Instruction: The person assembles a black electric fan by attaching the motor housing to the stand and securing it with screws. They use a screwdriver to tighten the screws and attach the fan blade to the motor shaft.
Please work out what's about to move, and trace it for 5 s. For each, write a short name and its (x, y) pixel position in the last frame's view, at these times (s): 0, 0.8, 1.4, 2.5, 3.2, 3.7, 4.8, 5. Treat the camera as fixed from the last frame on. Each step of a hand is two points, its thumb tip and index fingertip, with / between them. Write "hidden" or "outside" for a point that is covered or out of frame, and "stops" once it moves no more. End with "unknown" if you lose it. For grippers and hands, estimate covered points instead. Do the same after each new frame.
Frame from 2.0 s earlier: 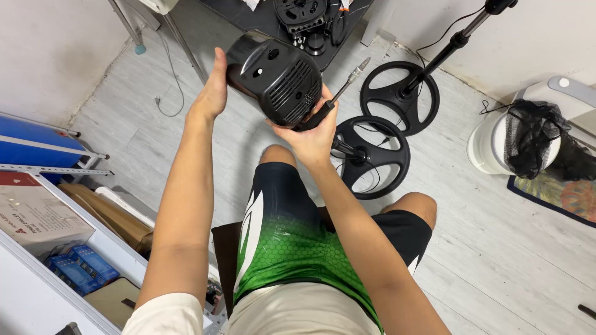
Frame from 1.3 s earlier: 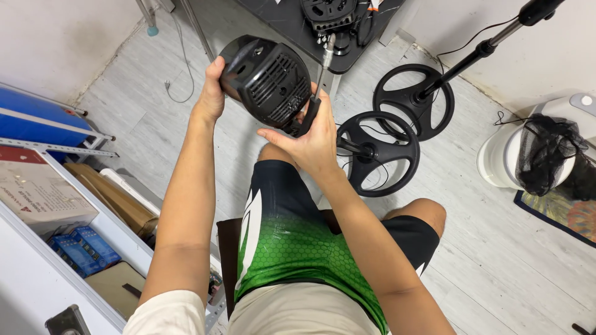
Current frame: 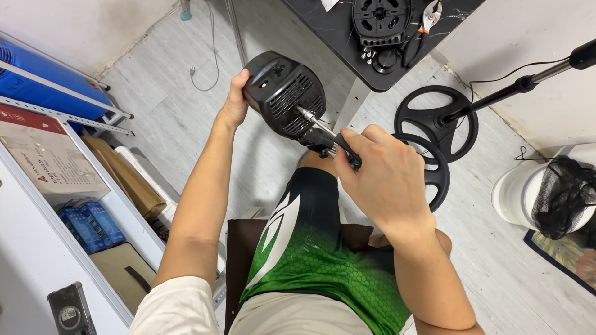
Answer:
black-handled screwdriver: (332, 136) (336, 143) (336, 152) (323, 107) (316, 102) (322, 96) (345, 105) (335, 112)
left hand: (242, 71)/(266, 72) (229, 59)/(275, 71) (246, 69)/(258, 80) (242, 68)/(259, 76) (238, 59)/(262, 71) (242, 64)/(254, 72) (240, 54)/(269, 71) (249, 62)/(266, 72)
right hand: (339, 148)/(343, 134) (340, 155)/(347, 141) (340, 160)/(348, 156) (283, 140)/(313, 124) (282, 138)/(307, 119) (288, 134)/(317, 117) (285, 138)/(324, 89) (276, 142)/(309, 104)

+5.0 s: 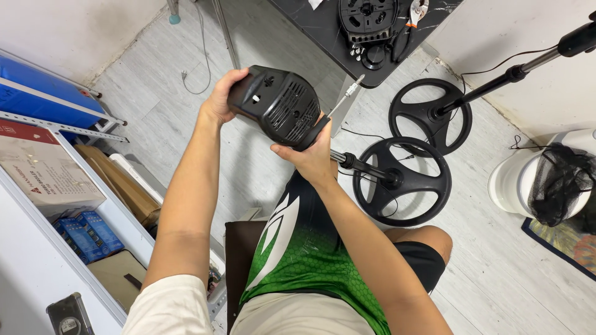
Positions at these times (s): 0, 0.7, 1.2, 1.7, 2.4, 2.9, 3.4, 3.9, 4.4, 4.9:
black-handled screwdriver: (332, 113) (331, 113) (342, 114) (338, 130) (328, 126) (327, 126) (327, 119) (337, 117) stops
right hand: (273, 145)/(305, 106) (274, 145)/(303, 113) (338, 121)/(326, 120) (338, 135)/(351, 132) (326, 135)/(347, 136) (336, 133)/(346, 136) (352, 140)/(342, 126) (356, 121)/(363, 121) (361, 121)/(367, 126) (364, 119)/(369, 124)

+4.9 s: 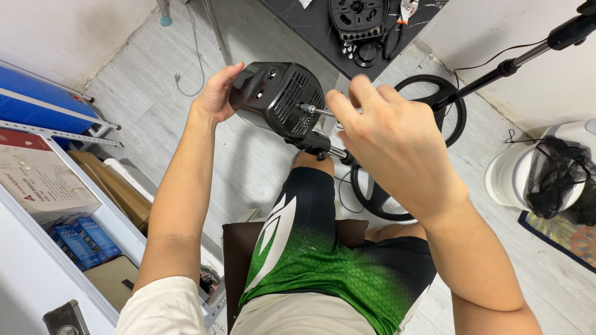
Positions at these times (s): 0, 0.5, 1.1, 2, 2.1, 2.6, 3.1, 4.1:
black pedestal fan with motor housing: (278, 99) (279, 98) (281, 98) (322, 91) (338, 92) (445, 108) (505, 120) (594, 199)
black-handled screwdriver: (332, 114) (332, 113) (335, 114) (406, 128) (431, 134) (551, 197) outside outside
left hand: (239, 62)/(261, 72) (240, 62)/(261, 72) (239, 62)/(263, 70) (296, 55)/(314, 58) (316, 50)/(333, 56) (448, 68)/(434, 50) (526, 82)/(498, 78) (585, 231)/outside
right hand: (359, 116)/(364, 121) (343, 128)/(356, 122) (355, 115)/(365, 125) (417, 137)/(421, 131) (441, 143)/(448, 140) (557, 207)/(575, 213) outside outside

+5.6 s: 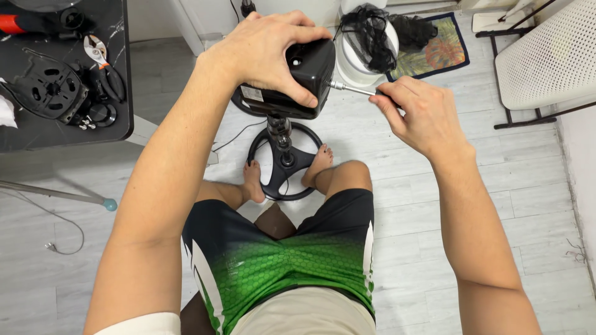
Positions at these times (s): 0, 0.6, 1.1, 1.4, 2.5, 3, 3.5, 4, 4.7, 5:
black pedestal fan with motor housing: (291, 79) (281, 73) (273, 75) (272, 77) (276, 75) (276, 76) (292, 71) (290, 73) (283, 65) (277, 72)
black-handled screwdriver: (371, 93) (362, 91) (355, 86) (354, 83) (355, 87) (351, 87) (355, 49) (355, 45) (258, 78) (183, 104)
left hand: (309, 107)/(324, 34) (293, 107)/(310, 31) (289, 104)/(303, 32) (291, 104)/(304, 32) (293, 105)/(307, 35) (293, 107)/(307, 37) (247, 23)/(259, 5) (236, 55)/(229, 72) (211, 66)/(218, 61) (177, 97)/(203, 91)
right hand: (372, 105)/(383, 90) (361, 103)/(374, 89) (357, 95)/(367, 83) (356, 93)/(366, 81) (355, 95)/(365, 91) (354, 92)/(358, 94) (319, 99)/(350, 69) (308, 99)/(336, 63) (272, 87)/(290, 90) (200, 119)/(210, 103)

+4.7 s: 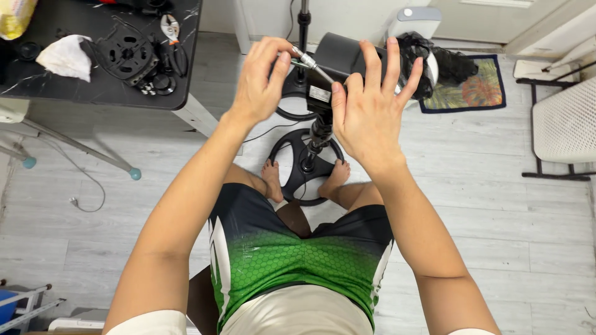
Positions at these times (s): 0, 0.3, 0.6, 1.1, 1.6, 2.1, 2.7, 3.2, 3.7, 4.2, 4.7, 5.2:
black-handled screwdriver: (324, 74) (254, 84) (201, 82) (138, 74) (134, 54) (139, 54) (133, 40) (147, 22) (161, 29) (155, 30) (150, 39) (150, 39)
small black fan knob: hidden hidden hidden hidden hidden hidden hidden (184, 20) (191, 28) (187, 33) (179, 28) (251, 45)
left hand: (286, 56)/(291, 53) (255, 76)/(274, 76) (192, 66)/(213, 84) (151, 74)/(154, 85) (151, 67)/(139, 63) (153, 68)/(142, 61) (140, 57)/(128, 37) (167, 37)/(156, 24) (183, 33)/(170, 30) (178, 35)/(164, 22) (183, 46)/(166, 19) (252, 71)/(243, 34)
right hand: (335, 85)/(350, 90) (265, 101)/(278, 87) (211, 103)/(219, 87) (159, 79)/(156, 68) (165, 50)/(156, 39) (167, 48)/(155, 37) (156, 33)/(152, 21) (174, 24)/(174, 13) (178, 31)/(178, 22) (174, 35)/(170, 23) (179, 35)/(175, 15) (247, 51)/(245, 27)

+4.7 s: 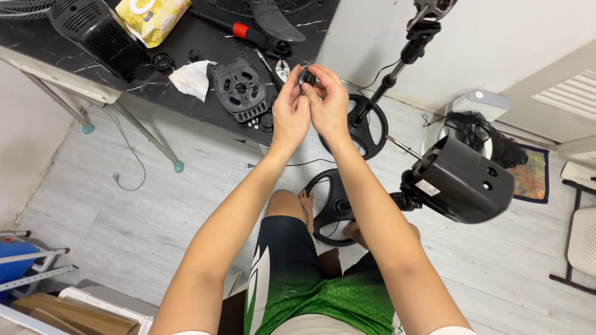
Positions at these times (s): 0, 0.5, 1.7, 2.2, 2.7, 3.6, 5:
black pedestal fan with motor housing: (463, 181) (463, 181) (463, 194) (462, 196) (465, 199) (465, 202) (460, 179)
small black fan knob: (307, 79) (393, 131) (506, 180) (500, 185) (499, 185) (495, 188) (490, 172)
left hand: (305, 95)/(298, 68) (380, 148)/(388, 119) (492, 231)/(487, 175) (492, 230)/(491, 175) (491, 230)/(484, 182) (490, 232)/(477, 185) (299, 137)/(297, 128)
right hand: (306, 86)/(309, 69) (387, 135)/(394, 115) (516, 177)/(508, 163) (508, 184)/(501, 169) (507, 184)/(499, 172) (498, 185)/(495, 174) (305, 133)/(306, 126)

